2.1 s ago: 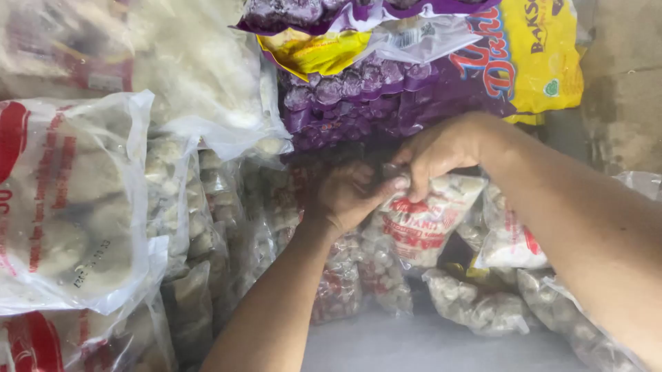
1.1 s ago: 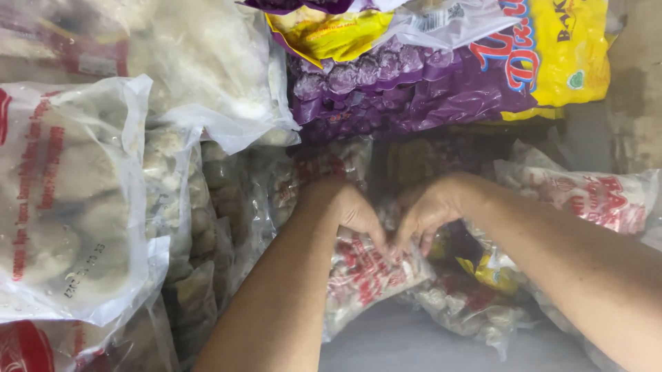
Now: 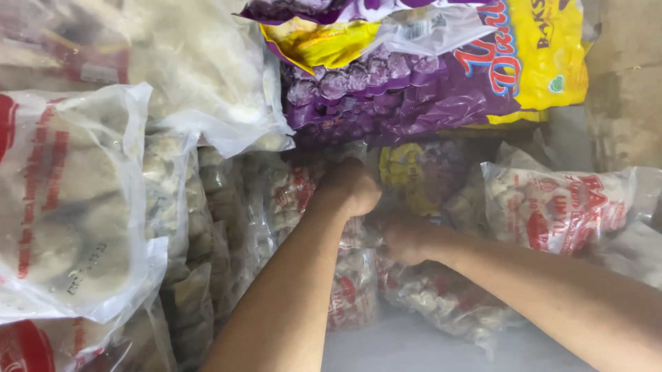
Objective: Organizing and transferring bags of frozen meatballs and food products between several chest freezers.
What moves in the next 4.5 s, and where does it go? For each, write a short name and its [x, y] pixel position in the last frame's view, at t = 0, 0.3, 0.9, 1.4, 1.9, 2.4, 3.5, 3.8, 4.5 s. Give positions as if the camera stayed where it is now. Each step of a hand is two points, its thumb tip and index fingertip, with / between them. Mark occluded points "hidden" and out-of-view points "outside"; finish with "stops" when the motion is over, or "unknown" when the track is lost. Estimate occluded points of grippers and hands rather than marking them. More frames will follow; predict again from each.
small clear meatball bag with red print: [391, 269] [397, 252] [391, 215] [393, 202] [381, 247] [345, 251] stops
small clear meatball bag with red print: [455, 300] [455, 300] [455, 300] [455, 300] [455, 300] [455, 300] [396, 282] [396, 282] [397, 202]
left hand: [362, 196]/[363, 194] [403, 155]/[378, 177] [387, 170]/[394, 166] [397, 198]/[401, 183] [370, 229]/[361, 204] [336, 185]/[339, 173] [351, 177]/[344, 171] [362, 179]/[350, 165] [394, 142]/[377, 155]
right hand: [384, 249]/[392, 237] [404, 222]/[403, 219] [398, 178]/[386, 173] [401, 146]/[383, 155] [372, 221]/[364, 228] [337, 272]/[323, 238] [395, 254]/[392, 247] [382, 260]/[374, 235] [410, 180]/[399, 181]

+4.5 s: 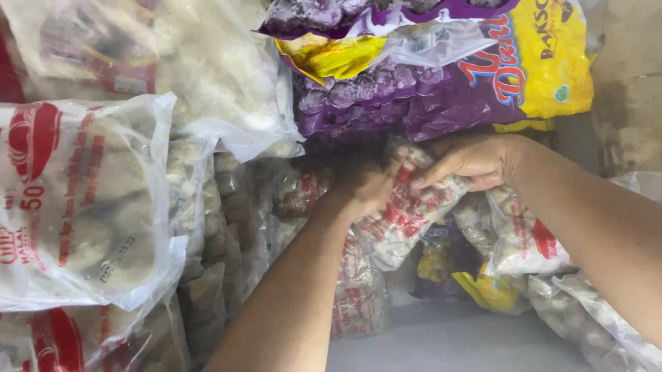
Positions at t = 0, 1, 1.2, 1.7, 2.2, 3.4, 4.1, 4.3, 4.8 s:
small clear meatball bag with red print: [405, 207] [306, 203] [299, 198] [302, 189] [328, 178] stops
small clear meatball bag with red print: [538, 232] [538, 232] [538, 232] [538, 232] [604, 238] [399, 272] [332, 303] [341, 302] [340, 317]
small clear meatball bag with red print: hidden hidden hidden hidden [552, 216] [552, 216] [552, 216] [575, 227] [527, 229]
left hand: [403, 147]/[386, 159] [406, 163]/[397, 155] [412, 150]/[412, 154] [367, 161]/[359, 159] [378, 153]/[354, 143] [395, 208]/[389, 186] [344, 275]/[344, 257] [345, 273]/[344, 259] [400, 227]/[388, 230]
right hand: [419, 184]/[408, 185] [343, 233]/[325, 194] [319, 231]/[300, 183] [341, 239]/[326, 205] [536, 248]/[501, 178] [403, 198]/[375, 178] [367, 317]/[394, 308] [457, 213]/[445, 201] [469, 193]/[457, 191]

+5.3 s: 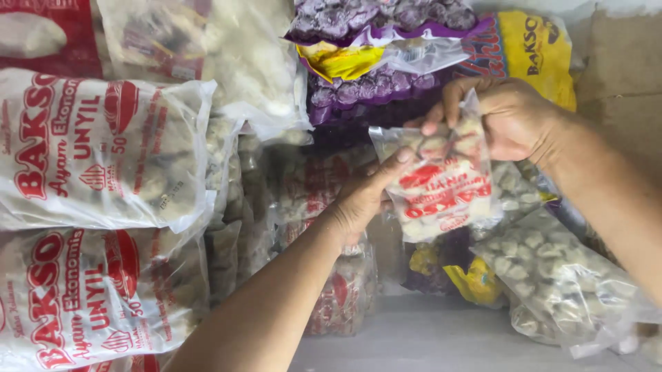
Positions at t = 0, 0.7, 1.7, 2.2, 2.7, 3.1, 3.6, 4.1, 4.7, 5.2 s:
small clear meatball bag with red print: [440, 176] [419, 211] [340, 235] [314, 223] [349, 247] stops
small clear meatball bag with red print: [548, 274] [548, 274] [548, 274] [518, 252] [424, 169] [398, 198] [346, 174] [340, 168] [323, 175] [315, 178]
small clear meatball bag with red print: [512, 188] [512, 188] [512, 188] [512, 188] [512, 188] [512, 188] [512, 188] [512, 188] [458, 182] [452, 180]
left hand: [413, 158]/[423, 154] [414, 232]/[411, 203] [346, 248]/[340, 228] [368, 238]/[360, 247] [419, 179]/[413, 183] [414, 219]/[388, 189] [389, 160]/[359, 139] [360, 184]/[317, 169] [363, 199]/[355, 151] [375, 212]/[358, 150]
right hand: [454, 119]/[457, 128] [456, 185]/[439, 175] [366, 217]/[365, 206] [464, 262]/[480, 225] [450, 133]/[399, 130] [445, 185]/[429, 195] [385, 190]/[373, 183] [355, 181]/[368, 165] [401, 217]/[420, 156] [441, 200]/[439, 171]

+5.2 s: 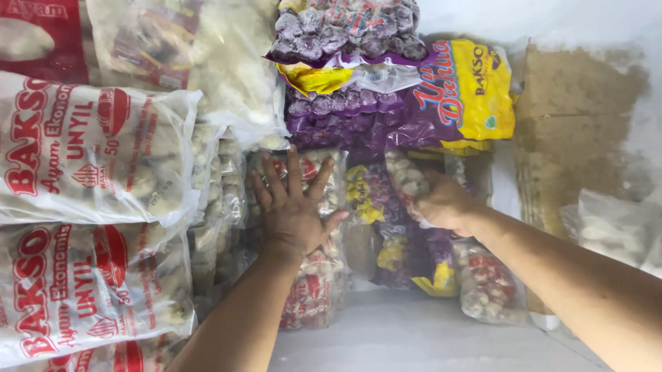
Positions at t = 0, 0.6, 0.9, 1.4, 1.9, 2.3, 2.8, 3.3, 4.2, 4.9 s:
small clear meatball bag with red print: [412, 186] hidden hidden hidden hidden hidden outside outside [345, 289] outside
left hand: [345, 215]/[329, 158] [297, 160]/[359, 171] [390, 361]/[411, 280] [391, 335]/[334, 258] outside/[328, 257] [374, 352]/[341, 286] [337, 306]/[358, 263] [328, 348]/[343, 300] [334, 243]/[351, 242] [360, 206]/[364, 181]
right hand: [404, 204]/[403, 177] [494, 354]/[377, 226] [514, 352]/[382, 269] [410, 339]/[370, 270] [383, 330]/[379, 319] [392, 307]/[408, 240] [387, 310]/[407, 236] [384, 304]/[400, 243] [418, 269]/[415, 226] [429, 276]/[419, 216]

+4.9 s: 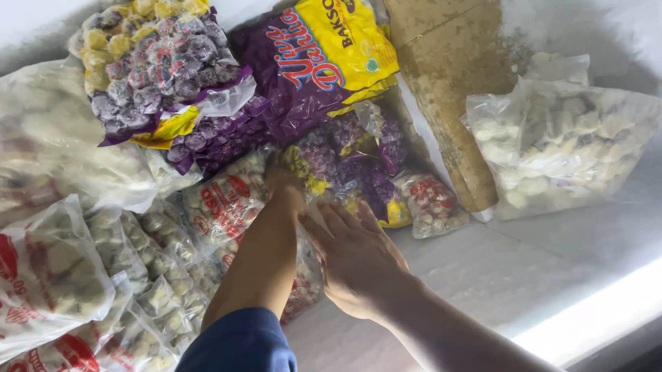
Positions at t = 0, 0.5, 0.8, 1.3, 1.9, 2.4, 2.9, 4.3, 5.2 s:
small clear meatball bag with red print: [430, 204] [430, 204] [422, 209] [294, 249] [251, 301] [259, 309] [268, 304] [295, 271] [228, 265]
left hand: [297, 192]/[292, 168] [344, 199]/[341, 176] [428, 225]/[438, 210] [288, 280]/[295, 248] [217, 343]/[236, 287] [225, 307]/[234, 303] [207, 330]/[222, 272] [245, 337]/[177, 313] [251, 345]/[206, 312]
right hand: [324, 256]/[304, 213] [322, 240]/[314, 185] [325, 230]/[323, 186] [311, 217]/[361, 190] [250, 322]/[245, 266] [235, 304]/[229, 283] [241, 270]/[238, 263] [284, 275]/[283, 259] [234, 300]/[194, 284]

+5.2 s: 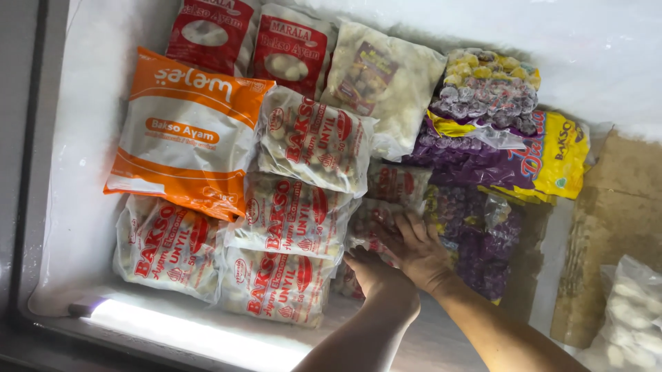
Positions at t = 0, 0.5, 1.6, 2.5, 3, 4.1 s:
left hand: [399, 288]/[376, 244] [404, 287]/[382, 248] [402, 283]/[390, 233] outside outside outside
right hand: [387, 252]/[376, 222] [356, 247]/[358, 211] [424, 236]/[427, 229] outside outside outside

